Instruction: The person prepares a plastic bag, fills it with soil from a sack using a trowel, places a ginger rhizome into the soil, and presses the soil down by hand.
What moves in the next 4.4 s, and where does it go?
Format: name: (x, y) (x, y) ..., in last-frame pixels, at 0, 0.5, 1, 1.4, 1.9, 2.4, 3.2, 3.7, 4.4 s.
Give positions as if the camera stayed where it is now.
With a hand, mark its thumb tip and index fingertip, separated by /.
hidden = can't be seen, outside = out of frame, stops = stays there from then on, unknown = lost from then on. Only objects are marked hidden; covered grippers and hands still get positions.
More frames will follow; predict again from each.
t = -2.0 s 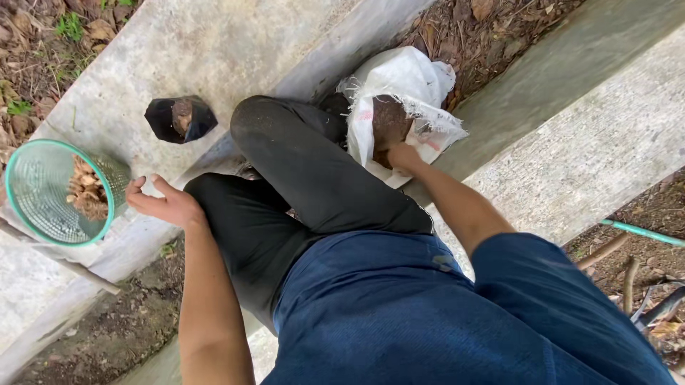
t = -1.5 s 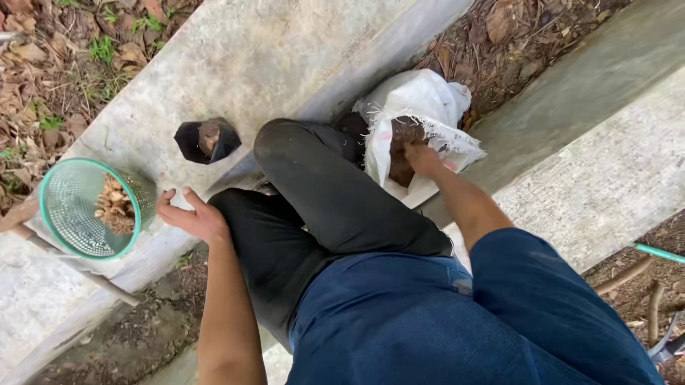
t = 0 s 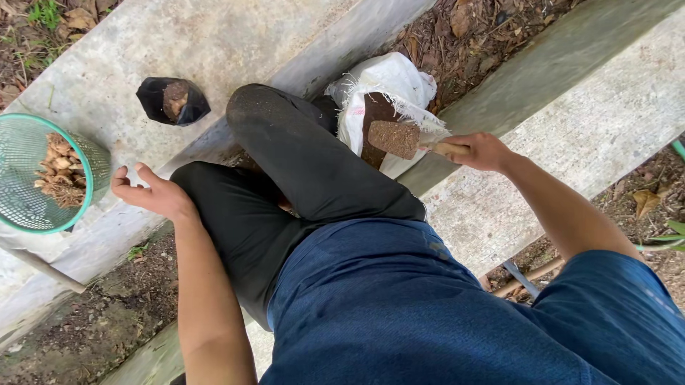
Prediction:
metal trowel with wooden handle: (418, 144) (409, 104) (222, 70) (192, 59) (152, 58) (157, 50) (164, 37) stops
small black plastic planting bag: (173, 102) (173, 102) (163, 101) (159, 99) (148, 100) (135, 108) stops
left hand: (136, 169)/(127, 170) (137, 149)/(152, 152) (137, 111)/(150, 134) (154, 113)/(158, 127) (150, 108)/(157, 126) (122, 124)/(140, 140) (171, 136)/(126, 109) (172, 132)/(125, 109) (169, 134)/(131, 109)
right hand: (446, 155)/(440, 140) (459, 119)/(447, 98) (276, 63)/(254, 45) (226, 35)/(217, 23) (163, 46)/(172, 24) unknown

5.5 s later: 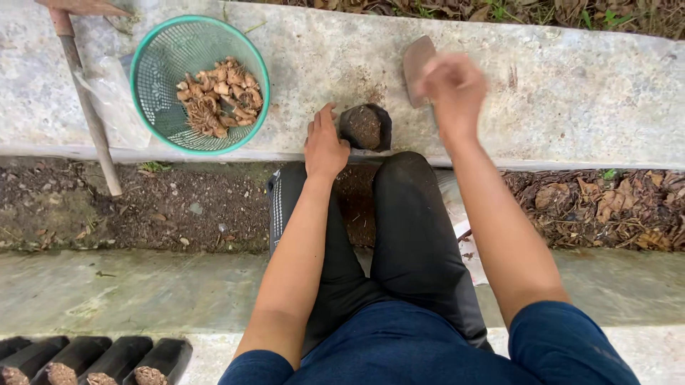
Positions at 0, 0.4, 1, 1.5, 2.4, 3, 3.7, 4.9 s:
left hand: (340, 140)/(334, 103) (331, 132)/(348, 130) (345, 139)/(354, 144) (358, 129)/(345, 136) (347, 121)/(344, 140) (340, 116)/(342, 130) (318, 111)/(333, 104) (318, 108)/(332, 103)
right hand: (426, 78)/(432, 65) (363, 132)/(363, 136) (391, 130)/(405, 148) (389, 120)/(412, 127) (371, 123)/(367, 125) (417, 106)/(400, 108) (366, 123)/(368, 133) (382, 120)/(377, 123)

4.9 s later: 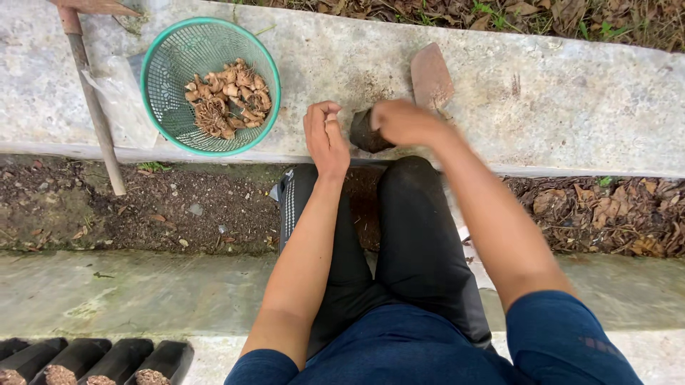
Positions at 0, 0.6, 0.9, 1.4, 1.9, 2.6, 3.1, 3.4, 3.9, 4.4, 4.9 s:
metal trowel with wooden handle: (440, 105) (449, 114) (559, 197) (548, 328) (462, 253) (471, 251) (510, 271) (531, 293) (541, 315) (545, 323) (553, 322)
left hand: (324, 114)/(338, 109) (333, 109)/(340, 113) (334, 116)/(335, 118) (332, 164)/(324, 171) (305, 169)/(302, 176) (316, 170)/(310, 175) (318, 165)/(313, 170) (314, 164)/(311, 168) (302, 174)/(299, 176) (297, 172)/(296, 174) (295, 173)/(295, 175)
right hand: (385, 126)/(381, 128) (450, 136)/(461, 134) (499, 174)/(496, 196) (498, 294)/(499, 293) (428, 250)/(426, 251) (435, 249)/(434, 254) (471, 258)/(464, 257) (494, 272)/(488, 266) (505, 288)/(502, 296) (502, 291)/(504, 288) (503, 287)/(506, 308)

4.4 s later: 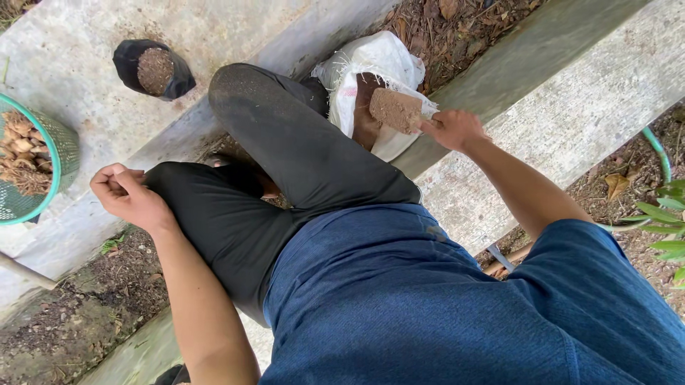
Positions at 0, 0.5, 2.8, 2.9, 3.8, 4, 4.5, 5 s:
metal trowel with wooden handle: (422, 119) (425, 113) (283, 9) (369, 48) hidden hidden (379, 117) (408, 116)
left hand: (115, 169)/(119, 171) (115, 170)/(119, 172) (138, 130)/(144, 133) (135, 118)/(134, 114) (151, 112)/(152, 123) (151, 101)/(153, 115) (143, 89)/(165, 96) (141, 130)/(133, 125)
right hand: (416, 119)/(431, 115) (417, 115)/(440, 130) outside (359, 48)/(393, 50) (370, 127)/(377, 135) (372, 125)/(379, 132) (381, 113)/(391, 127) (413, 115)/(415, 120)

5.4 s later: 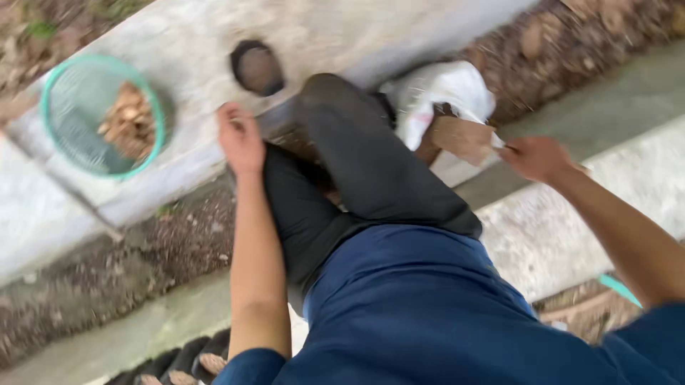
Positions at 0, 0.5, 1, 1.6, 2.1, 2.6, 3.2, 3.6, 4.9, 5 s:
metal trowel with wooden handle: (496, 147) (409, 52) (303, 16) (303, 0) (406, 12) (461, 176) hidden hidden (501, 143) (509, 132)
left hand: (245, 114)/(240, 107) (248, 112)/(240, 100) (252, 104)/(248, 97) (227, 93)/(234, 86) (254, 69)/(258, 71) (254, 83)/(249, 92) (247, 85)/(247, 101) (248, 82)/(247, 97) (253, 109)/(248, 102) (258, 107)/(255, 103)
right hand: (501, 148)/(516, 164) (416, 46)/(431, 56) (297, 10)/(319, 8) outside (403, 8)/(446, 19) (459, 187)/(458, 189) (428, 143)/(433, 151) (433, 143)/(437, 148) (503, 146)/(512, 162) (518, 133)/(515, 142)

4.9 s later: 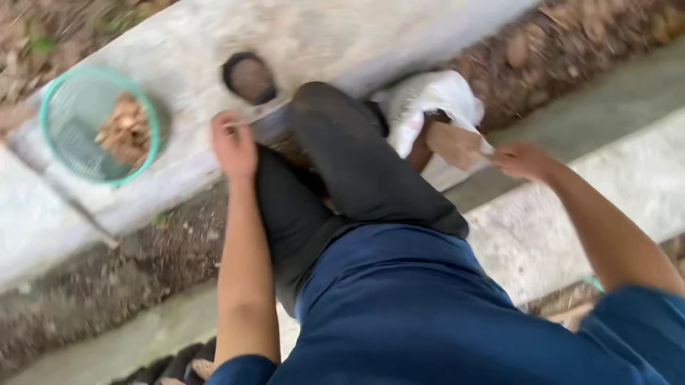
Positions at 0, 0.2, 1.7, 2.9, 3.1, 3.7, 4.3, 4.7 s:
metal trowel with wooden handle: (485, 154) (491, 143) outside hidden hidden hidden (446, 160) (482, 154)
left hand: (239, 125)/(234, 118) (244, 123)/(240, 119) (240, 94)/(247, 103) (226, 106)/(223, 116) (224, 104)/(222, 116) (229, 111)/(230, 123) (236, 100)/(234, 112) (206, 86)/(216, 84)
right hand: (487, 157)/(496, 172) (499, 144)/(497, 153) outside/(398, 7) (418, 159)/(424, 164) (418, 157)/(422, 165) (418, 165)/(422, 170) (462, 168)/(457, 160) (494, 161)/(488, 161)

